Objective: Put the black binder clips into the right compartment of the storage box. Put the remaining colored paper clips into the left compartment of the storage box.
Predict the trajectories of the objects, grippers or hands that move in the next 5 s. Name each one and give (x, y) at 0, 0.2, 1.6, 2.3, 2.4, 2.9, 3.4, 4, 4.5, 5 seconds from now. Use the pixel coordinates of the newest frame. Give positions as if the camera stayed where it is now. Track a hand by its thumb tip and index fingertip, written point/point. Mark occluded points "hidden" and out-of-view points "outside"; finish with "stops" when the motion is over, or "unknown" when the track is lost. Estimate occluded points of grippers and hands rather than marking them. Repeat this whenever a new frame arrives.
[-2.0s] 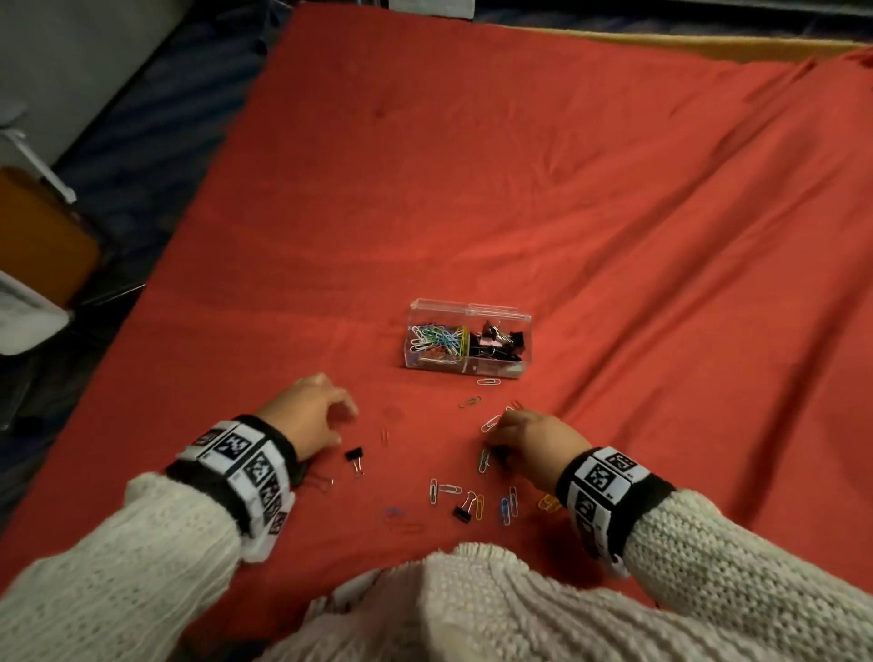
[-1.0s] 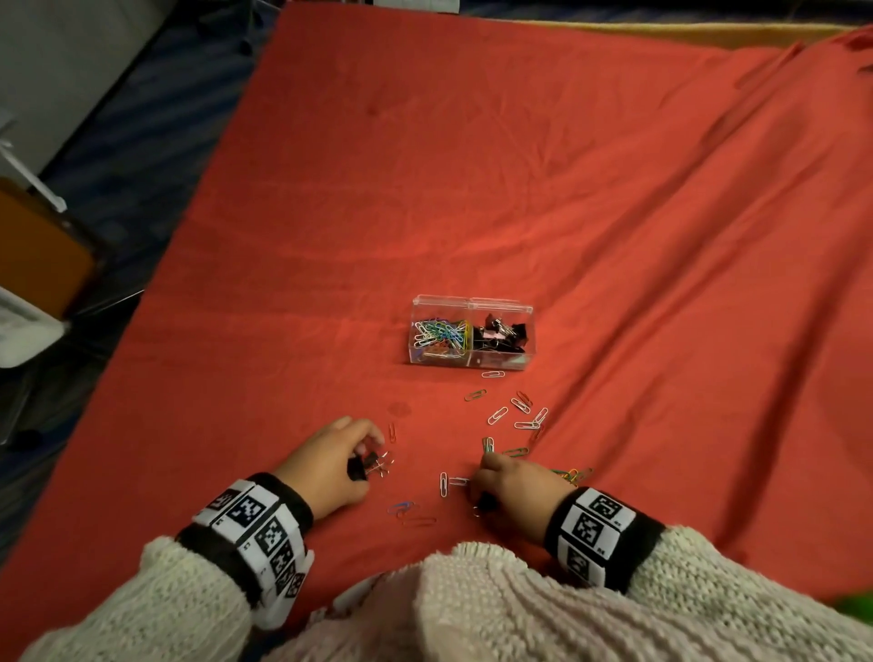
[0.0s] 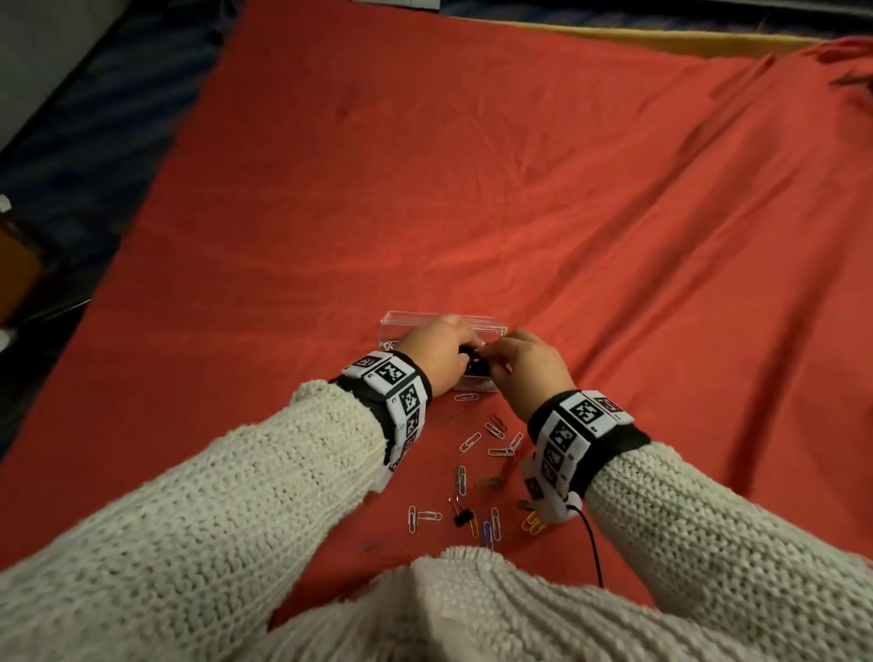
black binder clip: (462, 516) (462, 516) (492, 372) hidden hidden hidden hidden hidden hidden hidden
left hand: (465, 354)/(482, 343) (443, 355)/(482, 332) (442, 375)/(453, 372) (464, 368)/(468, 354) (460, 366)/(469, 357) (391, 559)/(409, 500) (431, 540)/(437, 508) (407, 520)/(417, 516) (395, 365)/(402, 361) (374, 389)/(388, 387)
right hand: (497, 362)/(481, 352) (497, 374)/(481, 362) (493, 388)/(486, 372) (500, 380)/(491, 376) (500, 385)/(490, 380) (519, 530)/(530, 474) (471, 534)/(449, 504) (474, 524)/(474, 514) (433, 364)/(433, 359) (438, 399)/(425, 393)

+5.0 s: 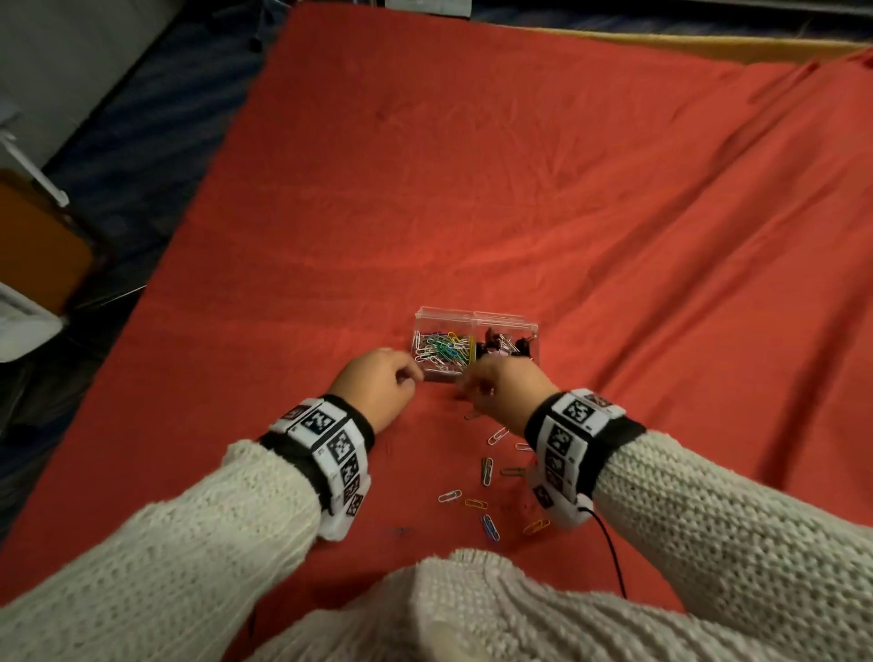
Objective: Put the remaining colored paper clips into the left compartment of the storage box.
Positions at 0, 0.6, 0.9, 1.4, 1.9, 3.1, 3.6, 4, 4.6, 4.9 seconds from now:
green paper clip: (470, 421) (462, 432) (458, 439) (470, 481) (470, 481) (470, 481) (470, 481) (470, 481) hidden hidden
left hand: (409, 379)/(421, 377) (416, 534)/(423, 481) (413, 525)/(415, 495) (408, 489)/(428, 484) (437, 346)/(442, 335) (446, 506)/(455, 490) (431, 420)/(448, 421) (436, 341)/(443, 336) (495, 537)/(488, 490) (480, 516)/(480, 501)
right hand: (470, 390)/(457, 385) (478, 427)/(469, 392) (469, 500)/(456, 453) (490, 479)/(474, 471) (460, 352)/(451, 342) (517, 502)/(505, 496) (468, 400)/(466, 399) (456, 350)/(452, 327) (528, 482)/(525, 460) (549, 491)/(530, 476)

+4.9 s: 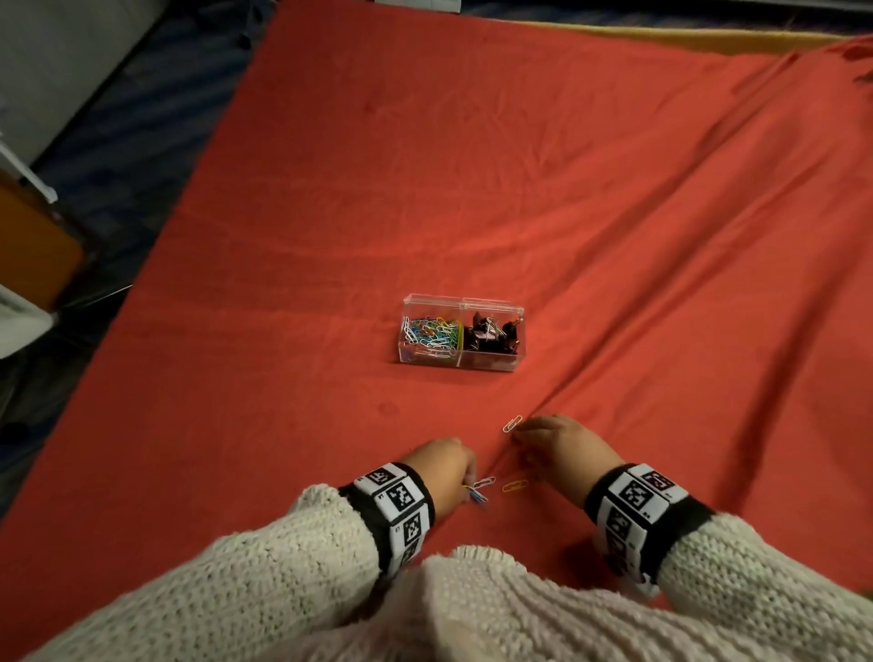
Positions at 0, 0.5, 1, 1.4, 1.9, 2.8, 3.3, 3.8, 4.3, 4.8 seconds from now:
blue paper clip: (477, 497) (476, 503) (475, 497) (452, 437) hidden hidden hidden hidden hidden hidden
white paper clip: (513, 424) (505, 430) (498, 436) (492, 440) hidden hidden hidden hidden hidden hidden
white paper clip: (484, 482) (487, 484) (483, 492) (484, 489) (484, 489) (484, 489) (484, 489) (499, 498) (500, 506) hidden
left hand: (468, 493)/(469, 479) (481, 485)/(488, 469) (474, 498)/(478, 489) (450, 445)/(454, 439) (416, 319)/(429, 300) (405, 502)/(416, 485) (463, 489)/(478, 480) (472, 506)/(476, 499) (451, 526)/(456, 520) (423, 406)/(424, 400)
right hand: (535, 468)/(517, 454) (519, 443)/(505, 421) (543, 506)/(525, 498) (499, 451)/(491, 444) (454, 321)/(438, 309) (490, 515)/(492, 526) (525, 487)/(510, 475) (512, 499)/(513, 493) (512, 504)/(508, 490) (463, 412)/(462, 410)

